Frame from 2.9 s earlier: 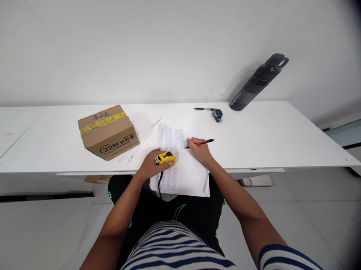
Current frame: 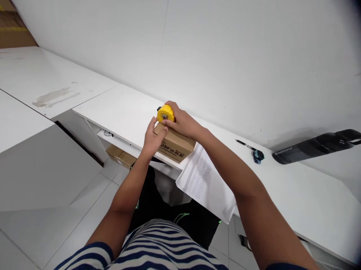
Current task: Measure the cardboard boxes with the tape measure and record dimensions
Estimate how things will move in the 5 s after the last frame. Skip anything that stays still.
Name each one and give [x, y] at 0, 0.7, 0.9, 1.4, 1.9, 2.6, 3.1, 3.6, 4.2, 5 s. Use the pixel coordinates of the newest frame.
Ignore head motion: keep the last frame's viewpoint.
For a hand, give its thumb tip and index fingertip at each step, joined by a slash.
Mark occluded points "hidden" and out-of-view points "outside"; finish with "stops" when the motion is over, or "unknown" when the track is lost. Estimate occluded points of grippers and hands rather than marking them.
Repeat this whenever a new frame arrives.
small cardboard box with yellow tape: [176, 144] [175, 135] [174, 135] [177, 143] [173, 141] [175, 134] [172, 139] [173, 135] [176, 143] [178, 136]
yellow tape measure: [165, 114] [220, 137] [211, 131] [161, 111] [174, 109] [198, 141] [182, 119] [208, 121] [169, 114] [214, 130]
left hand: [166, 127]/[159, 117] [167, 124]/[162, 116] [167, 125]/[161, 117] [170, 138]/[155, 126] [167, 120]/[164, 114] [165, 122]/[164, 118] [164, 123]/[163, 120] [153, 134]/[149, 127] [166, 128]/[163, 118] [168, 125]/[166, 115]
right hand: [165, 122]/[162, 107] [217, 144]/[218, 127] [209, 138]/[211, 119] [162, 116]/[162, 102] [172, 109]/[178, 101] [194, 147]/[200, 132] [179, 124]/[184, 111] [210, 119]/[210, 115] [168, 120]/[167, 102] [213, 139]/[213, 122]

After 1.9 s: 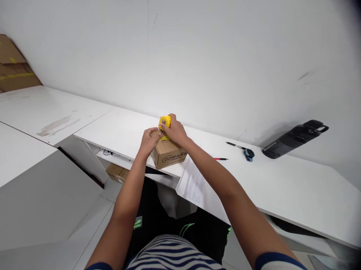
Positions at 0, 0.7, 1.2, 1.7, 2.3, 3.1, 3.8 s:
yellow tape measure: [165, 123] [187, 147] [172, 131] [193, 130] [160, 128] [200, 137] [168, 128]
left hand: [160, 133]/[157, 128] [159, 135]/[157, 132] [158, 136]/[157, 133] [149, 146]/[145, 142] [159, 140]/[156, 132] [161, 137]/[159, 129] [162, 136]/[160, 128]
right hand: [162, 124]/[167, 117] [184, 153]/[188, 140] [169, 135]/[173, 124] [193, 128]/[195, 125] [159, 133]/[157, 119] [199, 144]/[198, 130] [169, 134]/[167, 118]

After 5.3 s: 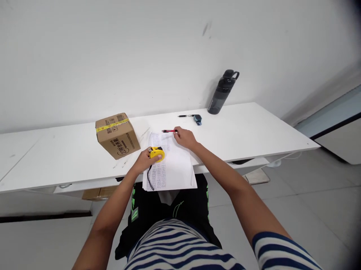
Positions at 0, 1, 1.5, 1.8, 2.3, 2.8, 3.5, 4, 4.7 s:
small cardboard box with yellow tape: [117, 136] [117, 136] [117, 136] [117, 136] [117, 136] [117, 136] [117, 136] [127, 147] [129, 145]
yellow tape measure: [157, 154] [157, 154] [157, 154] [157, 154] [157, 153] [157, 155] [125, 146] [91, 136] [103, 129]
red pen: [170, 130] [179, 146] [179, 147] [179, 146] [180, 146] [180, 148] [165, 148] stops
left hand: [162, 157]/[161, 153] [161, 158]/[158, 155] [161, 158]/[158, 155] [161, 158]/[159, 154] [162, 157]/[159, 154] [161, 159]/[158, 156] [111, 162]/[114, 138] [100, 141]/[99, 139] [101, 139]/[99, 131]
right hand: [174, 135]/[174, 135] [168, 146]/[172, 154] [169, 146]/[172, 154] [169, 146]/[172, 154] [169, 146]/[172, 153] [168, 147]/[171, 154] [129, 154]/[130, 136] [93, 137]/[82, 128] [106, 133]/[97, 126]

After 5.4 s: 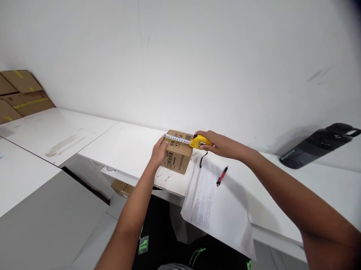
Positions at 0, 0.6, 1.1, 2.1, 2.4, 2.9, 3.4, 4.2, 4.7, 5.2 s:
small cardboard box with yellow tape: [177, 152] [177, 151] [177, 153] [181, 155] [181, 153] [179, 154] [166, 169] [174, 178] [180, 179] [177, 171]
yellow tape measure: [200, 142] [203, 143] [188, 129] [201, 141] [212, 144] [216, 131] [215, 157] [165, 149] [170, 154] [207, 163]
left hand: [166, 142]/[165, 135] [166, 142]/[165, 134] [171, 159]/[161, 152] [174, 147]/[168, 139] [174, 147]/[168, 138] [168, 151]/[164, 144] [143, 163]/[147, 164] [155, 162]/[158, 155] [160, 167]/[158, 155] [160, 166]/[158, 155]
right hand: [201, 145]/[195, 135] [202, 148]/[198, 134] [188, 132]/[191, 122] [201, 146]/[198, 133] [214, 149]/[212, 136] [217, 139]/[223, 123] [213, 163]/[219, 146] [162, 157]/[162, 142] [167, 161]/[164, 147] [208, 174]/[203, 156]

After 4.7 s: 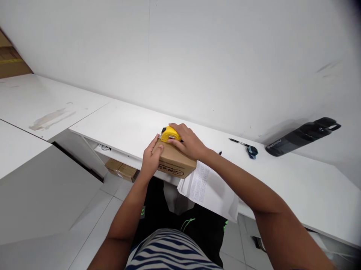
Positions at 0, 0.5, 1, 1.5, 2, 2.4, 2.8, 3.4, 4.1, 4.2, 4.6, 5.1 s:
small cardboard box with yellow tape: [176, 160] [174, 153] [172, 152] [172, 151] [167, 119] [170, 119] stops
yellow tape measure: [170, 135] [205, 145] [187, 137] [164, 128] [182, 146] [175, 145] stops
red pen: [219, 154] [219, 154] [219, 154] [219, 154] [219, 154] [219, 154] [217, 156] [241, 160] [238, 162] stops
left hand: [161, 146]/[159, 135] [161, 145]/[159, 135] [162, 144]/[159, 133] [163, 144]/[150, 132] [176, 119]/[169, 112] [180, 153]/[177, 143] [209, 167]/[209, 160] [207, 166]/[205, 160] stops
right hand: [170, 140]/[167, 126] [209, 154]/[206, 137] [196, 147]/[193, 128] [171, 137]/[169, 118] [189, 142]/[189, 137] [192, 131]/[191, 131] [228, 156]/[221, 154] [223, 153]/[221, 160] [219, 156]/[218, 163] stops

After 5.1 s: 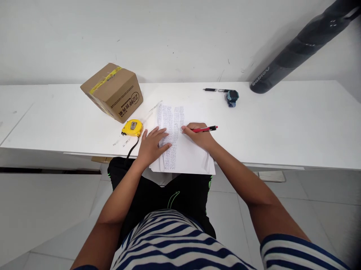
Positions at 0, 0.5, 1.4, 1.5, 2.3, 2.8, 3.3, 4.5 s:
yellow tape measure: [133, 127] [133, 127] [133, 128] [134, 130] [135, 133] [136, 136] [135, 136] [136, 131]
red pen: [201, 130] [202, 128] [190, 124] [182, 126] [174, 127] stops
left hand: [170, 144]/[169, 135] [170, 144]/[169, 135] [125, 138]/[123, 127] [123, 138]/[123, 127] [128, 143]/[127, 133] [124, 146]/[126, 135] [125, 145]/[127, 136] [97, 95]/[98, 104]
right hand: [183, 126]/[185, 135] [184, 126]/[186, 134] [194, 122]/[192, 113] [191, 124]/[187, 116] [131, 142]/[126, 131] [128, 144]/[125, 131] [130, 143]/[125, 132] [125, 138]/[135, 124]

